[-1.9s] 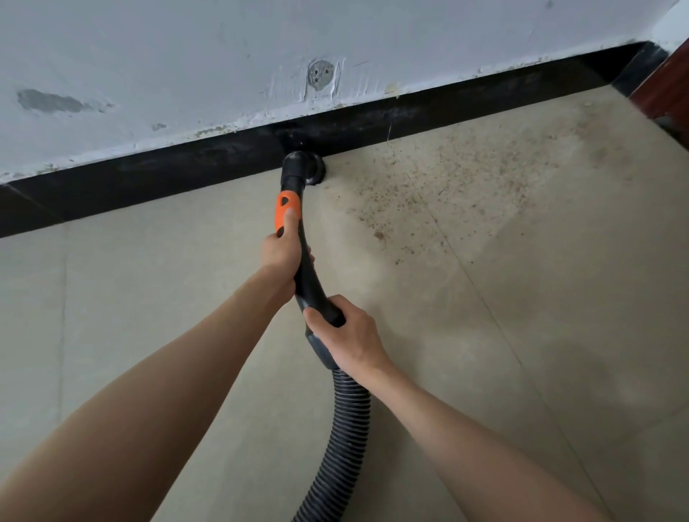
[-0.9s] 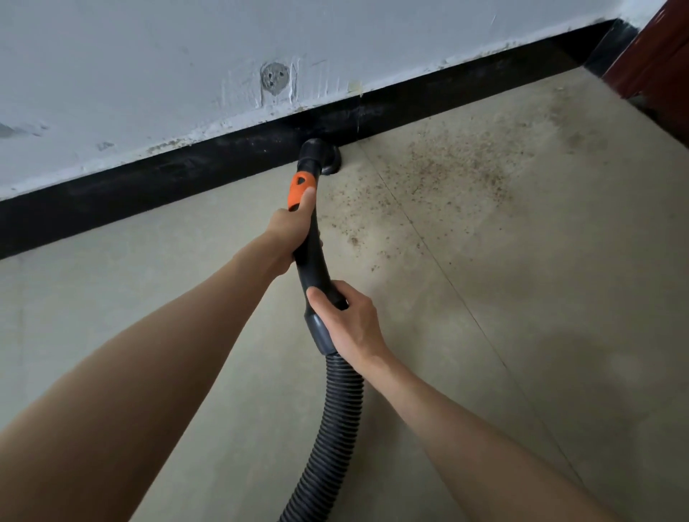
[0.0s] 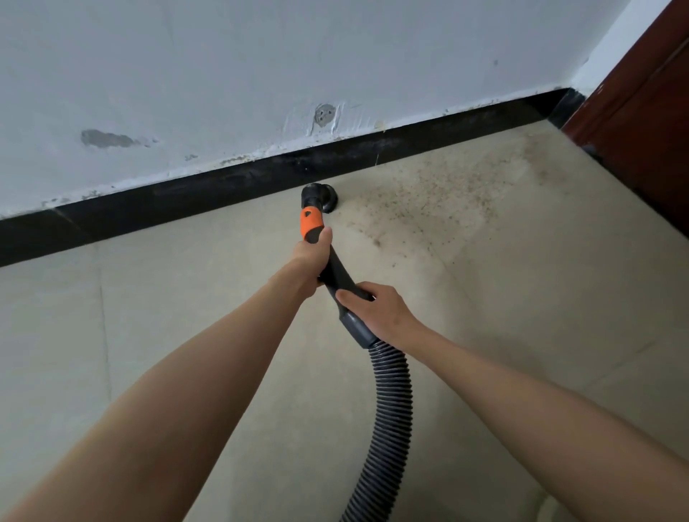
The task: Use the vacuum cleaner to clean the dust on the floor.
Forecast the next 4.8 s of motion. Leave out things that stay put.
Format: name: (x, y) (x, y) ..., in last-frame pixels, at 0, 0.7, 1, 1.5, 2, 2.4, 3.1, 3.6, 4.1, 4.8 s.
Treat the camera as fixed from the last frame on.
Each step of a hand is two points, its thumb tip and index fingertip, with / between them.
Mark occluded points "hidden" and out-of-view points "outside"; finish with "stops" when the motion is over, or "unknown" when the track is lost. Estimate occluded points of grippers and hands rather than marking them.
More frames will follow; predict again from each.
black vacuum hose with orange-collared handle and round nozzle: (337, 278) (395, 260) (415, 249) (380, 256) (359, 301) (399, 281) (406, 263) (376, 316) (422, 298) (380, 294)
left hand: (327, 227)/(323, 248) (388, 212)/(377, 232) (416, 204)/(399, 224) (366, 216)/(364, 233) (335, 248)/(337, 273) (380, 230)/(379, 253) (393, 213)/(389, 234) (353, 260)/(344, 282) (407, 244)/(392, 264) (365, 238)/(350, 264)
right hand: (335, 291)/(344, 308) (401, 270)/(408, 287) (422, 257)/(423, 271) (388, 263)/(398, 279) (369, 311)/(386, 327) (405, 290)/(415, 306) (412, 270)/(421, 287) (385, 329)/(402, 343) (429, 306)/(431, 328) (387, 304)/(404, 328)

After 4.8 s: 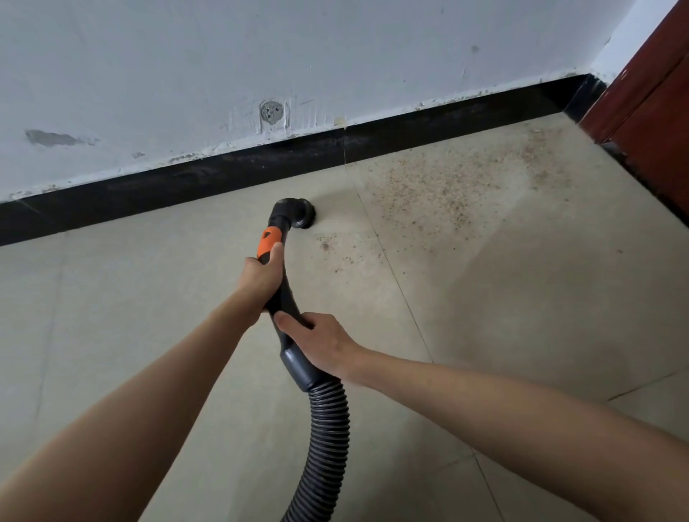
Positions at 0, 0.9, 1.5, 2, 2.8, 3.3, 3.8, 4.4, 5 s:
black vacuum hose with orange-collared handle and round nozzle: (283, 302) (339, 339) (307, 337) (320, 372) (304, 374) (374, 385) (356, 359) (345, 281) (339, 237)
left hand: (279, 243)/(273, 267) (338, 266)/(325, 290) (305, 262)/(305, 293) (311, 295)/(312, 320) (295, 293)/(304, 334) (386, 304)/(380, 343) (365, 285)/(362, 320) (356, 220)/(347, 252) (343, 182)/(336, 208)
right hand: (273, 314)/(290, 342) (328, 345)/(328, 360) (295, 350)/(300, 363) (307, 382)/(314, 406) (295, 388)/(317, 422) (365, 399)/(365, 424) (347, 371)/(347, 394) (338, 286)/(339, 309) (332, 238)/(338, 261)

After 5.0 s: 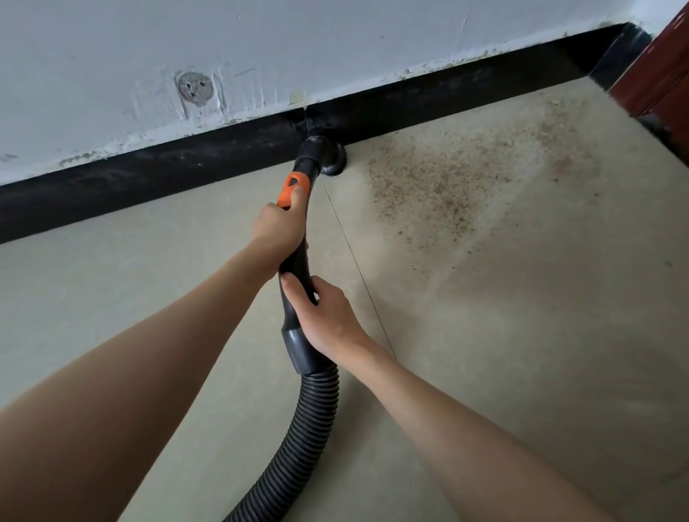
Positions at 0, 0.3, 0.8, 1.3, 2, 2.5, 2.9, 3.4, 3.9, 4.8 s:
black vacuum hose with orange-collared handle and round nozzle: (296, 265) (325, 250) (361, 212) (308, 250) (289, 302) (369, 271) (386, 245) (321, 295) (344, 340) (411, 275)
left hand: (300, 187)/(295, 219) (334, 173)/(326, 206) (386, 138)/(367, 184) (321, 171)/(304, 205) (280, 204)/(291, 240) (375, 178)/(372, 216) (414, 153)/(391, 200) (328, 196)/(316, 236) (346, 251)/(339, 281) (427, 200)/(410, 227)
right hand: (282, 272)/(292, 302) (315, 257)/(319, 284) (354, 213)/(353, 244) (301, 259)/(306, 288) (272, 330)/(284, 348) (365, 293)/(366, 313) (384, 266)/(385, 291) (319, 326)/(328, 346) (342, 371)/(354, 399) (409, 294)/(414, 323)

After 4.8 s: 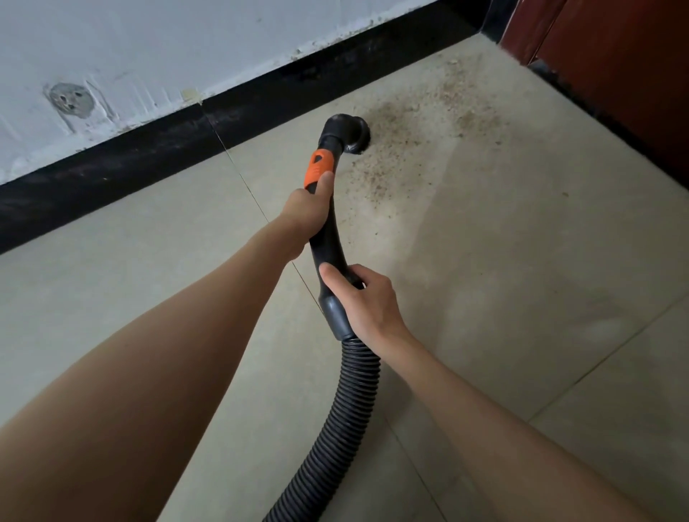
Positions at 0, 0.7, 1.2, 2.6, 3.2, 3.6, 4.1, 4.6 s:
black vacuum hose with orange-collared handle and round nozzle: (326, 248) (246, 372) (282, 341) (256, 384) (301, 365) (344, 308) (352, 286) (279, 392)
left hand: (328, 173)/(323, 203) (226, 280)/(239, 309) (274, 252)/(278, 284) (250, 279)/(262, 318) (303, 263)/(299, 292) (350, 225)/(343, 257) (360, 205)/(352, 237) (284, 290)/(289, 312)
right hand: (322, 265)/(331, 291) (233, 407)/(263, 425) (275, 370)/(290, 399) (243, 414)/(266, 440) (289, 394)/(308, 428) (337, 328)/(351, 360) (343, 304)/(356, 335) (257, 420)/(275, 446)

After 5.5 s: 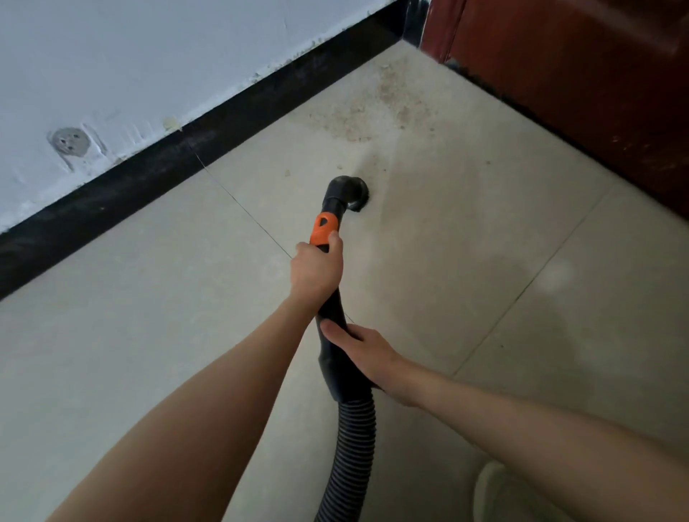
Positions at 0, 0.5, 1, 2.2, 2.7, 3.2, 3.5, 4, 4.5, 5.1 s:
black vacuum hose with orange-collared handle and round nozzle: (332, 310) (342, 259) (332, 307) (365, 230) (482, 304) (403, 320) (391, 310) (368, 307) (309, 347) (430, 440)
left hand: (332, 231)/(316, 252) (350, 190)/(333, 206) (369, 230)/(348, 237) (381, 239)/(360, 238) (496, 322)/(472, 310) (413, 341)/(394, 332) (402, 329)/(385, 322) (379, 324)/(361, 319) (324, 369)/(313, 363) (433, 476)/(425, 458)
right hand: (318, 320)/(320, 344) (335, 268)/(341, 293) (375, 280)/(368, 289) (373, 176)/(372, 190) (506, 247)/(497, 262) (418, 262)/(417, 277) (407, 252)/(404, 267) (377, 246)/(375, 261) (319, 280)/(319, 296) (476, 380)/(458, 395)

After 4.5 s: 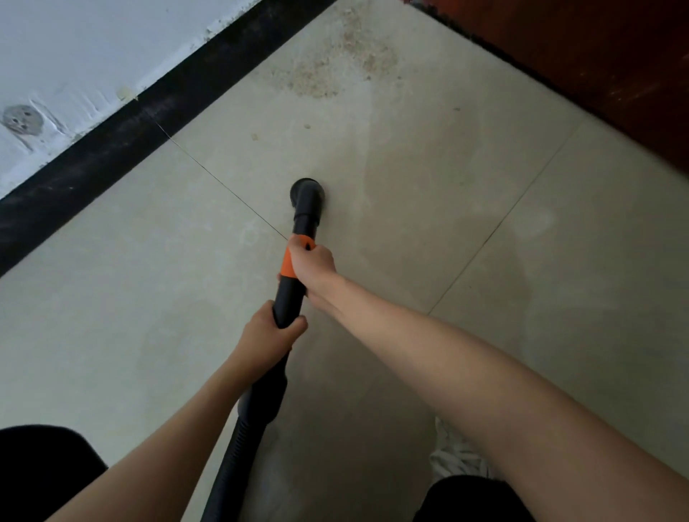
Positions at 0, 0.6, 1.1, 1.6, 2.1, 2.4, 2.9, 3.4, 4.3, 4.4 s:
black vacuum hose with orange-collared handle and round nozzle: (287, 302) (403, 373) (433, 320) (365, 262) (302, 213) (284, 237) outside hidden hidden hidden
left hand: (302, 321)/(292, 316) (406, 402)/(398, 388) (438, 341)/(418, 328) (371, 281)/(355, 275) (307, 226)/(293, 223) (288, 252)/(276, 249) outside unknown
right hand: (291, 239)/(292, 255) (444, 318)/(429, 334) (475, 269)/(462, 281) (388, 203)/(382, 217) (307, 149)/(307, 166) (288, 174)/(283, 201) outside unknown

